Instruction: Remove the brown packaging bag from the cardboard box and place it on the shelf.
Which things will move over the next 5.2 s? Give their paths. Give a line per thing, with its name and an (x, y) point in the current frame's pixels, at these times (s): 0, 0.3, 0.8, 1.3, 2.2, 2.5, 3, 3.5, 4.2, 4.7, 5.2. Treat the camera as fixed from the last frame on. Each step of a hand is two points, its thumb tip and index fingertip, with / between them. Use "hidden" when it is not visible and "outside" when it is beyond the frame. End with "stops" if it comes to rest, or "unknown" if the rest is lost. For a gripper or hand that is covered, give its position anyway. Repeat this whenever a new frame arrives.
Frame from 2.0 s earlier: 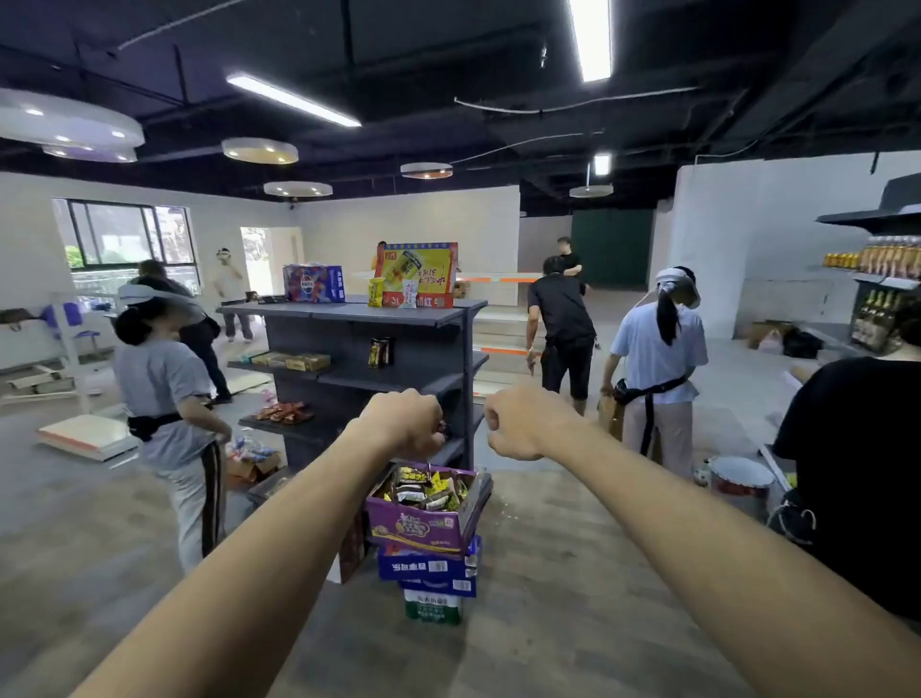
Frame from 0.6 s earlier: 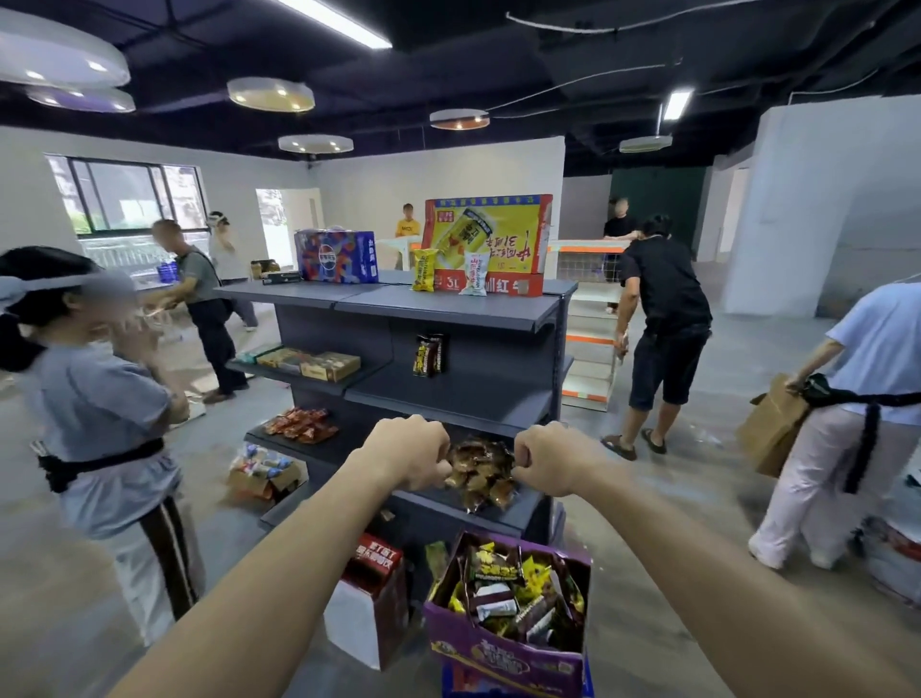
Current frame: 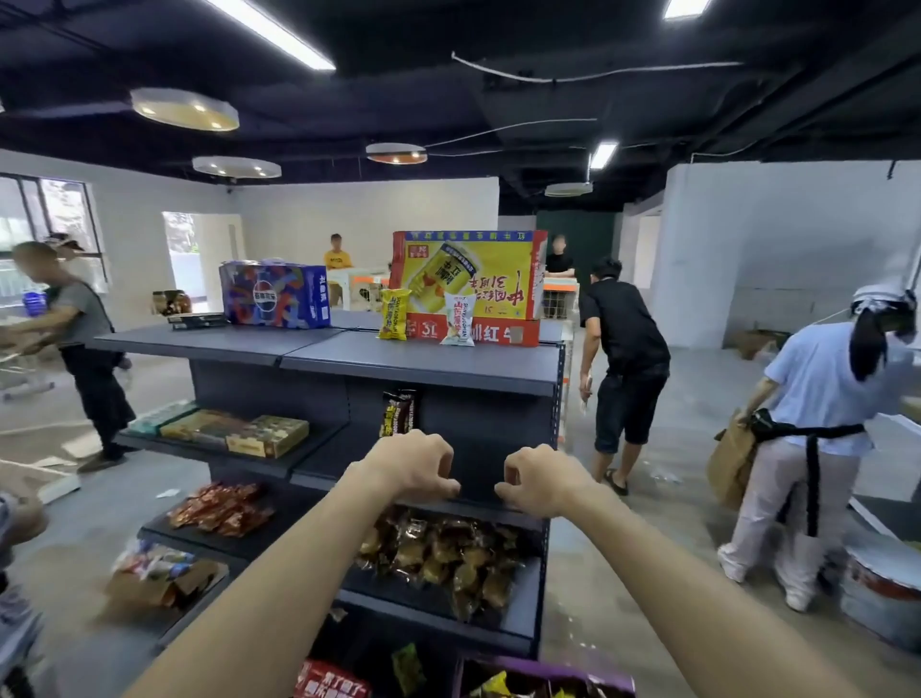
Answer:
brown snack bag: hidden hidden hidden outside outside outside outside (524, 689) (569, 516) (530, 439) (461, 493)
brown snack bag: hidden hidden hidden outside outside outside outside outside (611, 524) (573, 372) (526, 431)
left hand: (460, 486)/(440, 479) (466, 458)/(457, 454) (478, 464)/(474, 462) (524, 557)/(521, 555) outside/(550, 696) outside/(536, 676) outside/(534, 689) (531, 650)/(521, 629) (558, 491)/(550, 472) (510, 386)/(514, 376) (454, 449)/(457, 446)
right hand: (494, 487)/(512, 489) (497, 468)/(511, 471) (511, 479)/(520, 481) (551, 592)/(562, 591) outside outside outside (565, 693)/(603, 678) (587, 521)/(618, 491) (552, 382)/(574, 345) (508, 442)/(528, 403)

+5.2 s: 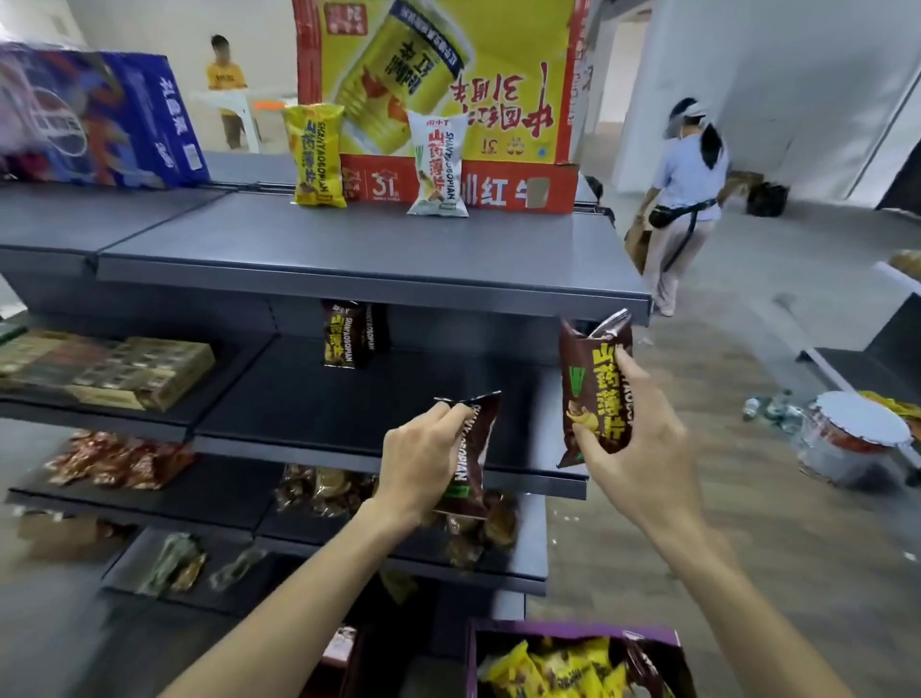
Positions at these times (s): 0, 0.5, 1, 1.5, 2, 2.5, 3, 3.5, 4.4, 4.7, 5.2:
brown snack bag: (463, 453) (378, 393) (350, 364) (353, 342) (356, 343) (367, 347) (376, 349) (375, 350) (352, 352) stops
brown snack bag: (596, 389) (436, 396) (386, 372) (390, 348) (400, 328) (402, 322) (413, 322) (413, 324) stops
left hand: (466, 428)/(469, 418) (337, 384)/(347, 362) (309, 355)/(321, 340) (311, 345)/(327, 325) (343, 359)/(314, 316) (355, 356)/(334, 331) (366, 358)/(345, 329) (367, 361)/(349, 332) (479, 433)/(478, 422) (571, 471)/(565, 463) (599, 609)/(591, 594)
right hand: (579, 427)/(623, 352) (411, 422)/(436, 366) (363, 391)/(385, 348) (372, 367)/(391, 328) (384, 348)/(401, 308) (390, 347)/(403, 305) (401, 344)/(414, 306) (390, 351)/(417, 311) (515, 427)/(523, 407) (601, 486)/(607, 460) (662, 630)/(672, 603)

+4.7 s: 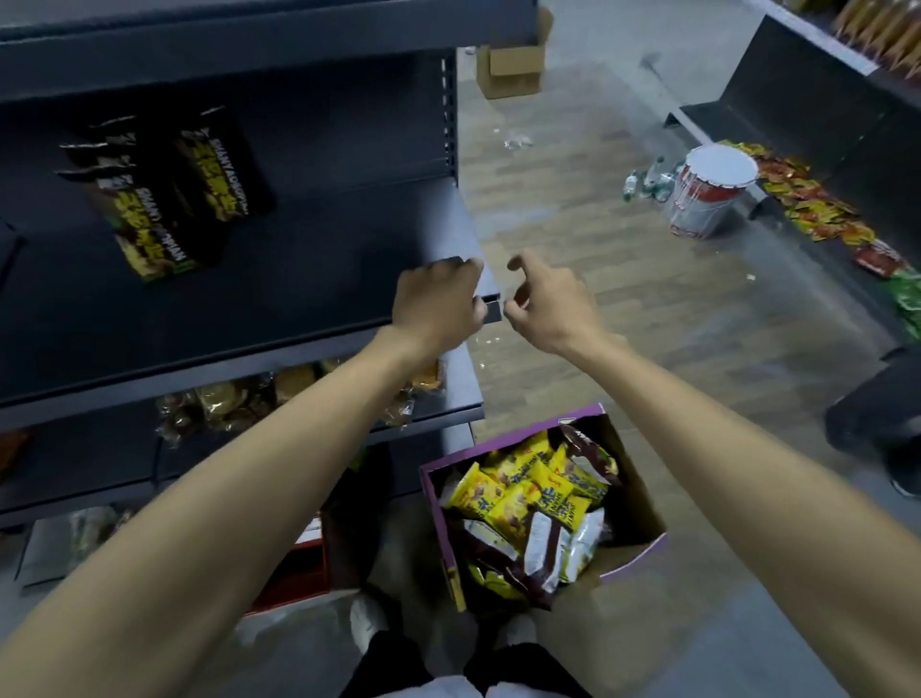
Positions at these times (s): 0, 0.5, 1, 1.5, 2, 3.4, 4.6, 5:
brown snack bag: (489, 544) (489, 544) (489, 544) (489, 544) (495, 547) (509, 483) (511, 481) (511, 488)
brown snack bag: (543, 551) (543, 551) (543, 551) (543, 551) (541, 547) (573, 504) (565, 497) (577, 503)
left hand: (475, 293)/(467, 286) (535, 419)/(524, 408) (495, 514)/(494, 501) (481, 550)/(492, 524) (472, 525)/(487, 517) (511, 522)/(497, 485) (527, 506)/(512, 469) (522, 510)/(510, 475)
right hand: (512, 299)/(513, 268) (595, 414)/(599, 387) (585, 559)/(567, 520) (542, 612)/(539, 534) (528, 592)/(543, 532) (579, 489)/(588, 462) (549, 507)/(578, 476) (556, 511)/(585, 480)

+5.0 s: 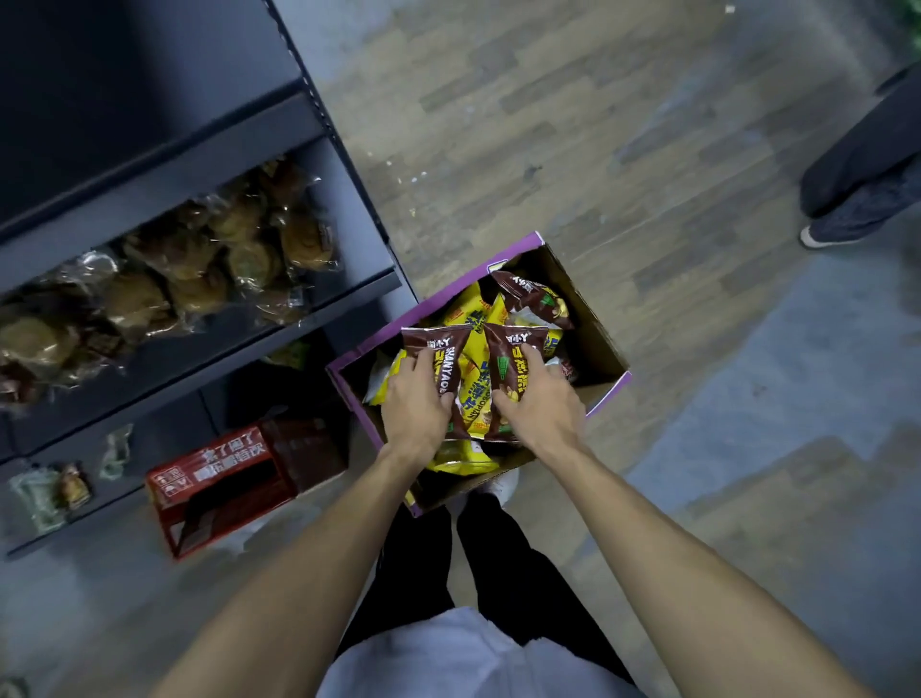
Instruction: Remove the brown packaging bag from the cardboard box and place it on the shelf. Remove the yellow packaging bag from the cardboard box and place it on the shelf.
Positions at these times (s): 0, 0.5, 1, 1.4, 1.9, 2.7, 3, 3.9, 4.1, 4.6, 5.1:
brown snack bag: (436, 374) (357, 362) (75, 431) outside outside outside outside outside stops
brown snack bag: (518, 374) (455, 334) (218, 352) outside outside outside outside outside stops
left hand: (455, 396)/(432, 358) (377, 397)/(336, 336) (107, 476)/(9, 411) outside outside outside outside outside outside (321, 237)/(312, 221) (465, 395)/(469, 351)
right hand: (495, 388)/(528, 342) (428, 368)/(463, 301) (183, 422)/(222, 330) outside outside outside outside outside outside (481, 219)/(486, 169) (547, 397)/(554, 375)

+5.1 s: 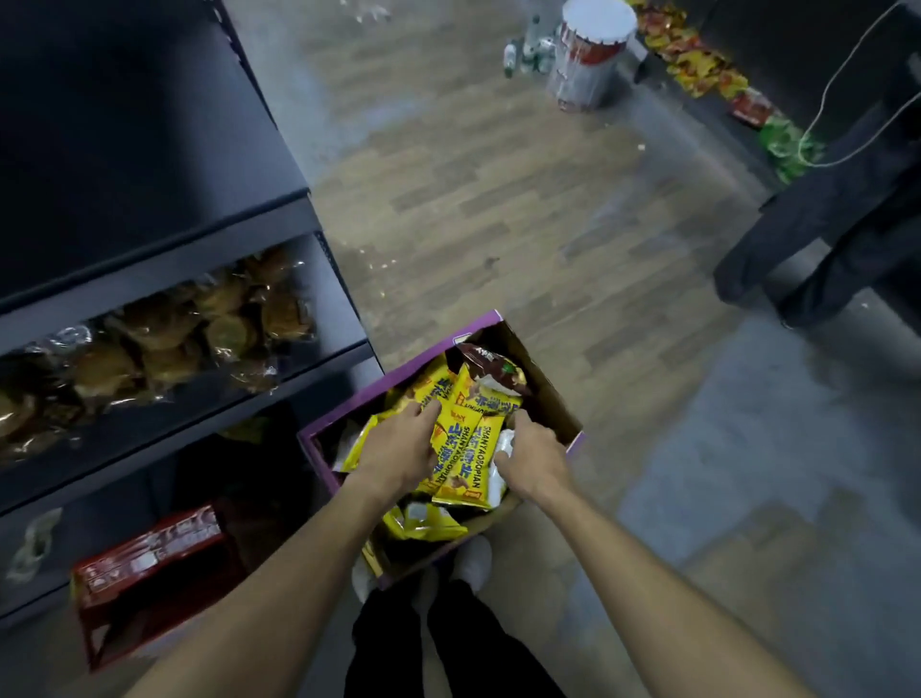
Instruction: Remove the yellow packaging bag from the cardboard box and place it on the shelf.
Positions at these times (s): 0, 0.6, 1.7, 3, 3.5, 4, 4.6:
yellow snack bag: (443, 439) (444, 441) (431, 437) (433, 389) (316, 328) outside hidden
yellow snack bag: (472, 461) (478, 451) (482, 445) (496, 397) (415, 337) outside hidden
left hand: (431, 450)/(434, 409) (454, 464)/(447, 407) (417, 442)/(423, 400) (437, 419)/(417, 365) (312, 389)/(261, 304) unknown
right hand: (507, 451)/(512, 430) (462, 467)/(476, 431) (467, 452)/(479, 425) (488, 417)/(504, 362) (391, 380)/(403, 296) outside unknown

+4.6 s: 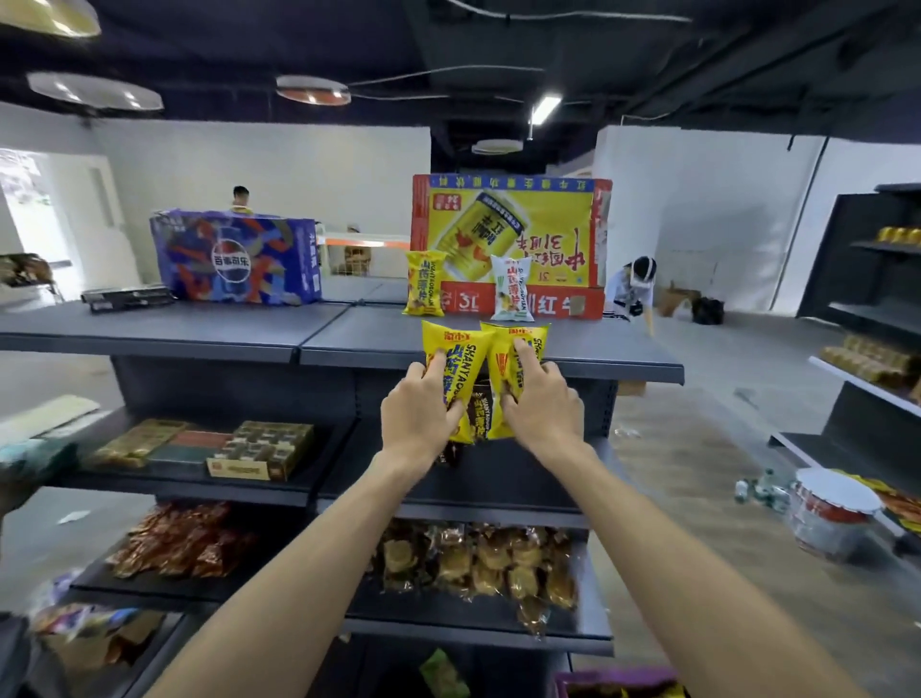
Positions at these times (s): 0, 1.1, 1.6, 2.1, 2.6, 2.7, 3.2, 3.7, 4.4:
yellow snack bag: (455, 377) (443, 299) (426, 302) (424, 304) (426, 320) (426, 321) (423, 323) (426, 319) (430, 301)
yellow snack bag: (512, 377) (487, 284) (474, 288) (473, 287) (468, 292) (469, 293) (470, 296) (468, 296) (467, 281)
left hand: (461, 394)/(436, 344) (465, 286)/(448, 254) (444, 286)/(421, 246) (434, 285)/(413, 251) (436, 299)/(415, 264) (435, 302)/(414, 265) (436, 295)/(412, 262) (431, 290)/(410, 267) (483, 286)/(477, 280)
right hand: (509, 387)/(520, 335) (482, 277)/(490, 247) (468, 277)/(475, 249) (463, 276)/(472, 250) (461, 280)/(467, 256) (459, 282)/(468, 257) (448, 297)/(465, 262) (446, 309)/(465, 262) (525, 297)/(534, 281)

